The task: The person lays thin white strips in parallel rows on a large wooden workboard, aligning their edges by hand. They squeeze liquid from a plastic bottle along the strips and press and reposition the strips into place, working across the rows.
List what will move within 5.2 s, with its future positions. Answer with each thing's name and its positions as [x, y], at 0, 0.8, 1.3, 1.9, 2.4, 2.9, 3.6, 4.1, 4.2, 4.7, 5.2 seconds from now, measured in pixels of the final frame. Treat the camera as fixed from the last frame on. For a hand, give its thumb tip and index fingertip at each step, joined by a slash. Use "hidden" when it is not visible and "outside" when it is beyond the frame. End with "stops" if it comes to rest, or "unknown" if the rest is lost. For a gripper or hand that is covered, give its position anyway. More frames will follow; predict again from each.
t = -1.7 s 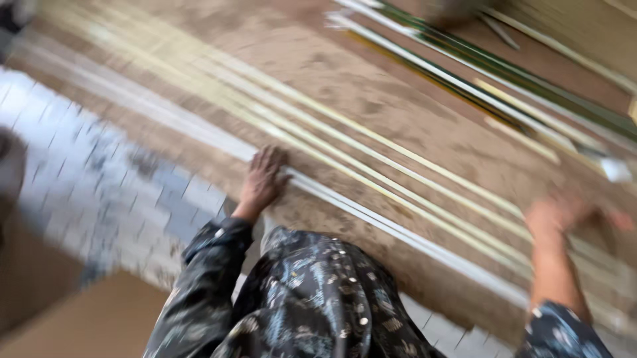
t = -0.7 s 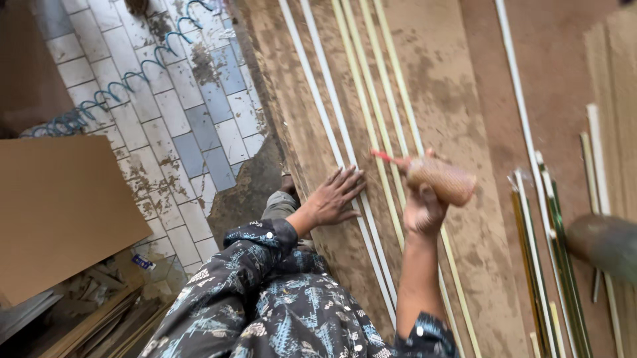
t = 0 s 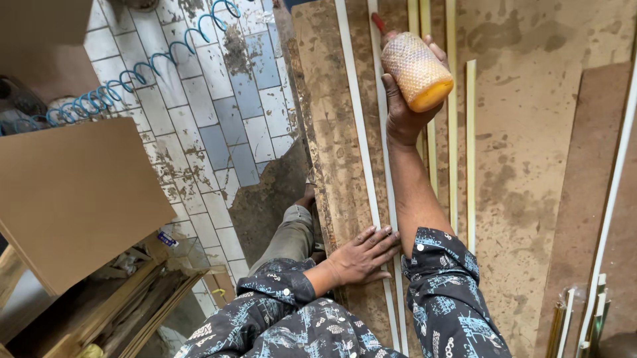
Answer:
plastic glue bottle with red nozzle: [415, 70] [431, 143] [426, 271] outside outside outside outside outside outside outside outside
long thin white strip: [394, 224] [394, 227] [396, 274] [404, 354] outside outside [392, 350] [380, 314] [382, 319] [382, 321] [379, 313]
long thin white strip: [376, 221] [376, 223] [382, 270] [392, 347] outside outside [381, 344] [370, 310] [371, 316] [368, 320] [366, 313]
left hand: [390, 275]/[399, 244] [391, 270]/[399, 239] [370, 260]/[376, 243] [394, 336]/[408, 335] outside outside [393, 331]/[401, 328] [393, 293]/[397, 291] [397, 303]/[400, 300] [405, 308]/[409, 306] [404, 303]/[409, 301]
right hand: [384, 76]/[435, 47] [406, 143]/[444, 127] [406, 268]/[425, 262] outside outside outside outside outside outside unknown

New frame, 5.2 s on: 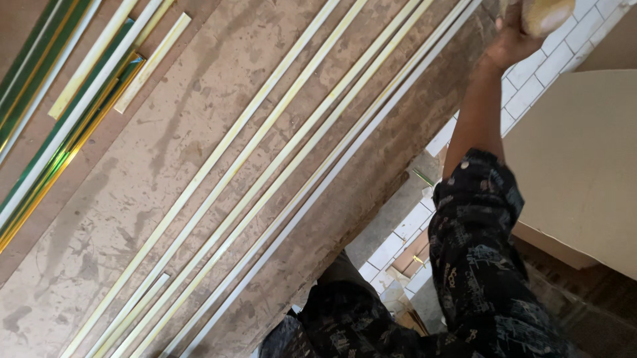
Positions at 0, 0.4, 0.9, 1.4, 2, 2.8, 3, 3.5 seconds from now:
plastic glue bottle with red nozzle: [538, 12] [454, 97] [435, 104] [430, 97] [425, 88] [240, 245] [201, 283] [93, 254]
long thin white strip: [224, 285] [212, 300] [215, 296] [216, 293] [223, 287] [208, 305] [189, 326] [164, 354]
long thin white strip: [236, 291] [225, 307] [227, 302] [229, 301] [237, 294] [225, 307] [211, 325] [196, 341]
left hand: [161, 330]/[156, 327] outside/[156, 356] outside/[163, 356] outside/[162, 357] outside/[163, 357] [169, 356]/[164, 350] [170, 352]/[164, 350] outside/[157, 355]
right hand: outside [437, 96]/[467, 78] [443, 102]/[420, 94] [421, 101]/[425, 89] [412, 94]/[422, 78] [231, 274]/[229, 238] [196, 313]/[191, 279] [87, 232]/[36, 276]

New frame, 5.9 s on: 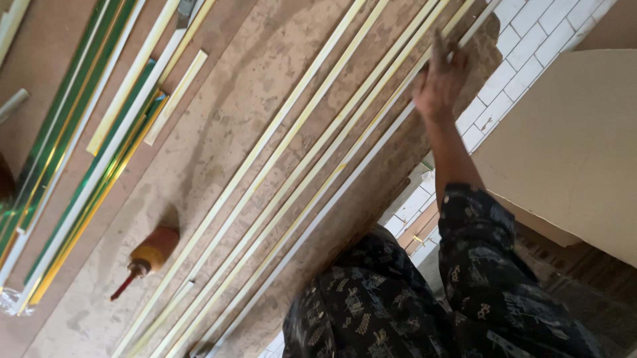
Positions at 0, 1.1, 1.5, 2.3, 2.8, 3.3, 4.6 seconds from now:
long thin white strip: [249, 282] [232, 287] [224, 294] [240, 270] [242, 261] [236, 264] [176, 324]
long thin white strip: [262, 290] [250, 232] stops
left hand: [190, 339]/[184, 334] [208, 327]/[201, 321] [217, 316]/[209, 306] [237, 278]/[229, 271] [217, 300]/[209, 297] [237, 272]/[227, 266] [263, 335]/[242, 335]
right hand: [424, 60]/[437, 26] [342, 201]/[310, 193] [279, 281]/[242, 281] [294, 262]/[253, 266] [350, 184]/[315, 171] [283, 260]/[247, 259] [191, 353]/outside

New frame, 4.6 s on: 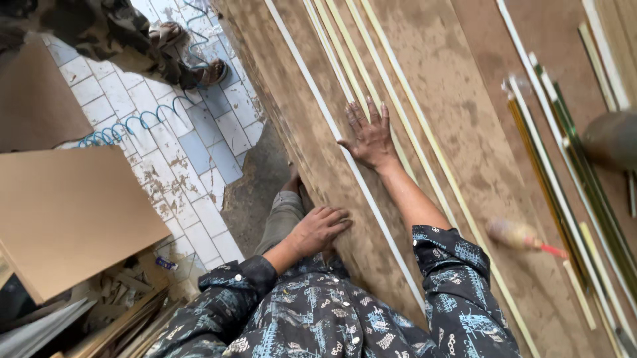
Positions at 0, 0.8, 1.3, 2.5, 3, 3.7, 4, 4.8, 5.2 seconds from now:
plastic glue bottle with red nozzle: [514, 234] [514, 234] [514, 234] [514, 234] [514, 234] [514, 234] [514, 234] [514, 234] [533, 244]
long thin white strip: [383, 159] [333, 60] [328, 52] [378, 188] [392, 208] [379, 185] [386, 199] [387, 192] [387, 149]
long thin white strip: [366, 194] [366, 194] [366, 194] [366, 194] [366, 194] [366, 194] [366, 194] [366, 194] [375, 206]
left hand: [335, 236]/[351, 222] [362, 166]/[378, 132] [365, 168]/[382, 138] [346, 151]/[356, 134] [349, 167]/[363, 145] [349, 167]/[360, 144] [350, 165]/[363, 145] [347, 169]/[361, 136] [374, 210]/[383, 206]
right hand: [336, 144]/[347, 110] outside outside [430, 334]/[467, 345] [402, 290]/[446, 292] [398, 275]/[429, 270] [372, 226]/[405, 220] [411, 276]/[444, 280] [500, 224]/[522, 215]

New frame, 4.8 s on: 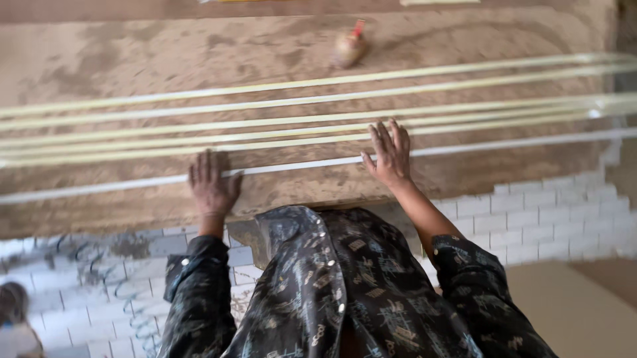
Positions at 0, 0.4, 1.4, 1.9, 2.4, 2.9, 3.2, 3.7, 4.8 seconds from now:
plastic glue bottle with red nozzle: [349, 48] [363, 29] outside outside outside [14, 169] [66, 170] [164, 165] [359, 164]
long thin white strip: [274, 144] [294, 142] stops
long thin white strip: [289, 166] [313, 143] [252, 142] [228, 149] [207, 147] [187, 154] [173, 161] [186, 168] [310, 158]
left hand: [241, 172]/[214, 149] [288, 162]/[288, 151] [219, 168]/[216, 153] [205, 166]/[194, 150] [206, 163]/[196, 147] [199, 165]/[186, 152] [197, 168]/[184, 153] [226, 218]/[213, 206] [308, 168]/[306, 152]
right hand: [363, 150]/[373, 123] [346, 46]/[346, 21] [49, 142]/[49, 122] [18, 183]/outside [9, 176]/outside [75, 168]/[62, 142] [121, 171]/[113, 154] [198, 171]/[192, 156] [349, 173]/[358, 157]

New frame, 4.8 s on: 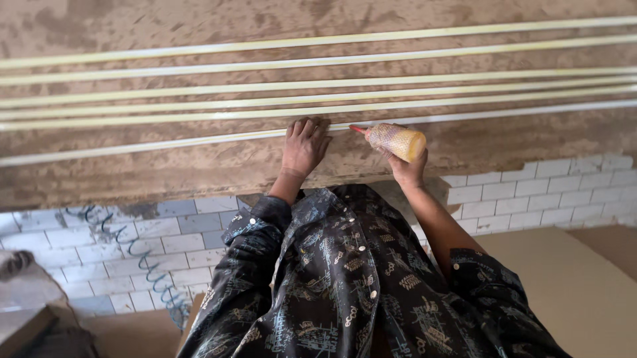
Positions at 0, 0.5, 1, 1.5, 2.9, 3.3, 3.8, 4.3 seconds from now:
plastic glue bottle with red nozzle: [396, 141] [457, 150] [484, 156] [520, 156] outside outside [591, 18] outside
long thin white strip: [333, 127] [337, 129] [289, 127] [278, 132] [353, 132] [358, 133] [357, 131] [356, 128]
left hand: [329, 137]/[327, 120] [305, 136]/[307, 128] [175, 146]/[176, 139] [209, 146]/[205, 129] [297, 120]/[300, 106] [299, 118]/[303, 103] [315, 133]/[320, 117] [315, 127]/[317, 117]
right hand: [377, 146]/[388, 128] [437, 150]/[453, 141] [472, 144]/[486, 145] [517, 137]/[528, 145] outside outside [576, 20]/[564, 26] [618, 51]/[569, 31]

